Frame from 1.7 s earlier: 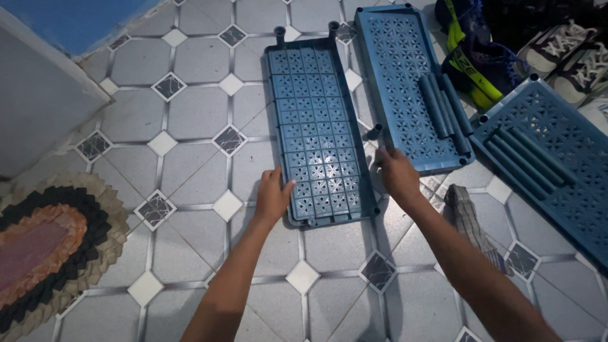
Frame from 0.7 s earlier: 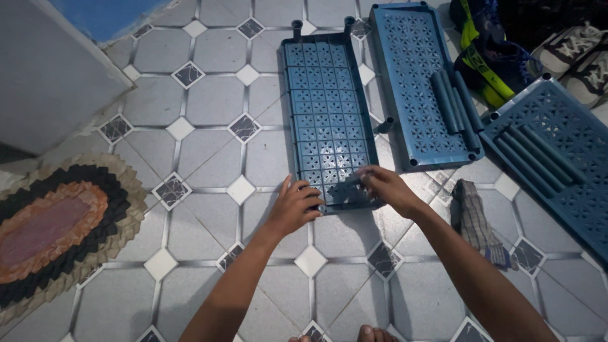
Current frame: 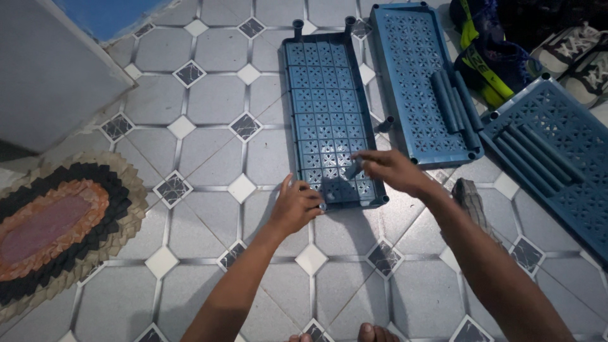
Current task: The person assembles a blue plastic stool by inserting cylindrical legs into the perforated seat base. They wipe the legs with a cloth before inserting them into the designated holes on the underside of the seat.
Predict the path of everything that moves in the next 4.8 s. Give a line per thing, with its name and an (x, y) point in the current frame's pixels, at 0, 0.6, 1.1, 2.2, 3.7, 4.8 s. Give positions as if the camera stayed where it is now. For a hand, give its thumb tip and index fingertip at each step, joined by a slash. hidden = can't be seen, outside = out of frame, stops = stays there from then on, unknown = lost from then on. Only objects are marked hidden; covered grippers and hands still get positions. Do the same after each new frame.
short flared blue plastic leg: (354, 170) (356, 177) (358, 179) (328, 199) (313, 207) (313, 205)
right hand: (365, 165)/(356, 157) (356, 181)/(351, 169) (357, 180)/(353, 171) (343, 203)/(336, 187) (325, 214)/(313, 198) (329, 207)/(319, 196)

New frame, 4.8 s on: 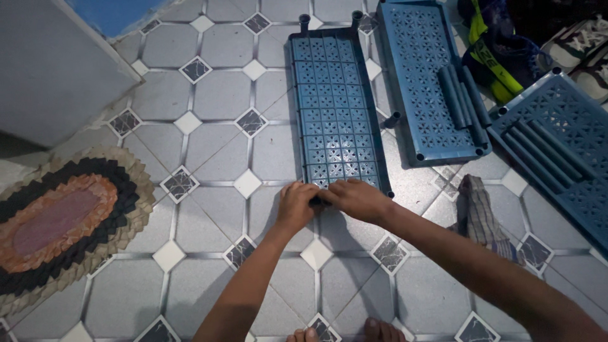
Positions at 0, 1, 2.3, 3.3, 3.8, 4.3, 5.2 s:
left hand: (319, 207)/(320, 194) (307, 202)/(317, 194) (307, 202)/(317, 192) (314, 204)/(317, 194) (312, 204)/(317, 195) (314, 206)/(315, 193) (317, 206)/(318, 196)
right hand: (333, 204)/(323, 192) (318, 207)/(328, 191) (331, 205)/(323, 191) (319, 209)/(327, 194) (328, 207)/(321, 195) (324, 209)/(319, 189) (335, 201)/(315, 190)

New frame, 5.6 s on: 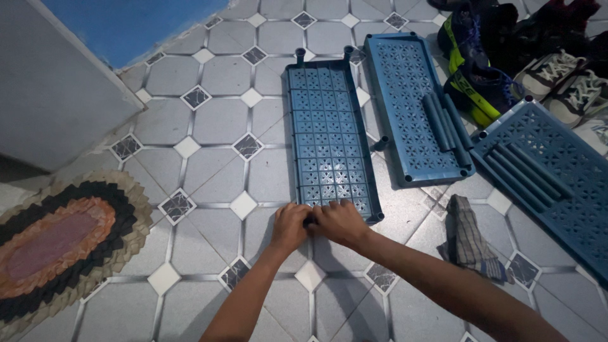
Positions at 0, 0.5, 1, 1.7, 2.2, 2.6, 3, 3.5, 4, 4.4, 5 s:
blue perforated plastic base: (330, 143) (331, 141) (330, 143) (323, 135) stops
short flared blue plastic leg: (310, 220) (312, 220) (319, 221) (299, 209) (297, 206) stops
short flared blue plastic leg: (380, 143) (380, 143) (380, 143) (380, 147) (375, 164) (399, 167) (383, 193) (378, 198) (357, 208) stops
left hand: (303, 225)/(312, 216) (312, 226)/(312, 214) (324, 236)/(318, 211) (302, 220)/(296, 205) (317, 214)/(306, 186) (352, 196)/(338, 160) (328, 164)/(320, 149) (338, 189)/(328, 162) (335, 221)/(334, 188) (329, 197)/(328, 158) (328, 212)/(321, 175)
right hand: (312, 231)/(320, 214) (326, 225)/(315, 211) (341, 201)/(342, 179) (389, 159)/(379, 142) (377, 163)/(383, 162) (403, 165)/(394, 162) (391, 195)/(381, 176) (373, 203)/(381, 193) (360, 219)/(352, 205) (356, 217)/(358, 207) (348, 218)/(363, 214)

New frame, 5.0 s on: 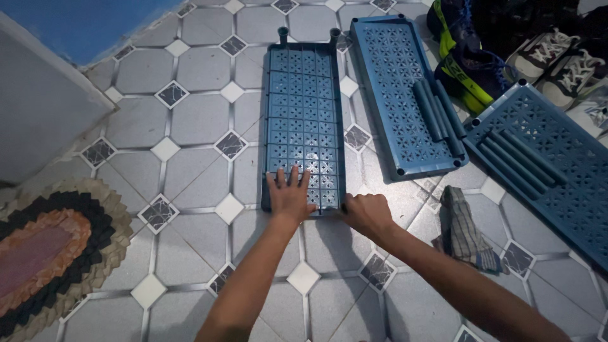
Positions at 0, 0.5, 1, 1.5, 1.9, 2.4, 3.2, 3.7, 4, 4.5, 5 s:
left hand: (315, 208)/(306, 171) (317, 200)/(322, 171) (314, 205)/(318, 188) (323, 216)/(318, 191) (322, 201)/(320, 198) (320, 219)/(313, 208) (322, 218)/(319, 193) (321, 215)/(314, 212) (314, 210)/(322, 196) (310, 165)/(294, 142) (311, 167)/(294, 148)
right hand: (336, 214)/(351, 209) (345, 217)/(344, 201) (345, 222)/(334, 200) (338, 213)/(349, 203) (351, 217)/(338, 206) (345, 220)/(345, 202) (350, 223)/(346, 199) (346, 215)/(348, 206) (336, 211)/(352, 204) (339, 211)/(350, 206) (347, 218)/(347, 208)

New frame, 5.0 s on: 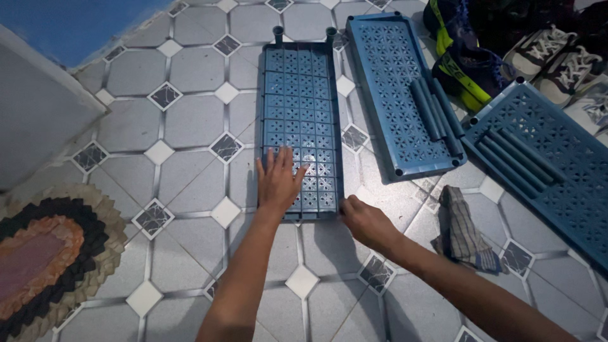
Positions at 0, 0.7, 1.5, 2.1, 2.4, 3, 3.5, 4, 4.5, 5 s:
left hand: (306, 167)/(288, 149) (319, 217)/(318, 185) (308, 221)/(321, 201) (312, 214)/(312, 211) (316, 218)/(313, 213) (321, 221)/(322, 215) (306, 156)/(289, 132) (302, 224)/(295, 206) (310, 225)/(312, 218) (311, 219)/(319, 211)
right hand: (343, 218)/(343, 207) (348, 219)/(337, 207) (351, 216)/(342, 205) (355, 223)/(333, 209) (347, 220)/(345, 206) (352, 219)/(340, 202) (346, 226)/(346, 203) (344, 222)/(349, 207) (351, 223)/(346, 208) (343, 215)/(350, 195)

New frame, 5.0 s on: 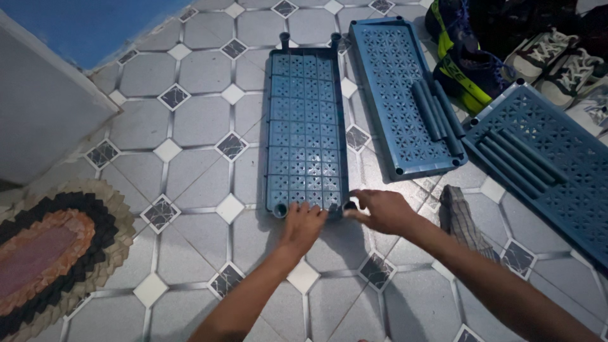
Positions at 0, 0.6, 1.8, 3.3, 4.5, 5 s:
blue perforated plastic base: (307, 131) (306, 123) (317, 150) (319, 167) (316, 168) (312, 165)
short flared blue plastic leg: (280, 210) (274, 183) (295, 236) (320, 319) (313, 319) (312, 314)
short flared blue plastic leg: (350, 208) (356, 180) (372, 238) (385, 289) (379, 292) (378, 287)
left hand: (314, 221)/(321, 213) (331, 204)/(319, 197) (324, 166)/(305, 144) (288, 150)/(284, 159) (283, 151)/(277, 159) (281, 149)/(277, 156)
right hand: (345, 216)/(352, 197) (366, 184)/(362, 172) (354, 205)/(344, 200) (345, 122)/(361, 91) (383, 115)/(379, 108) (364, 121)/(369, 96)

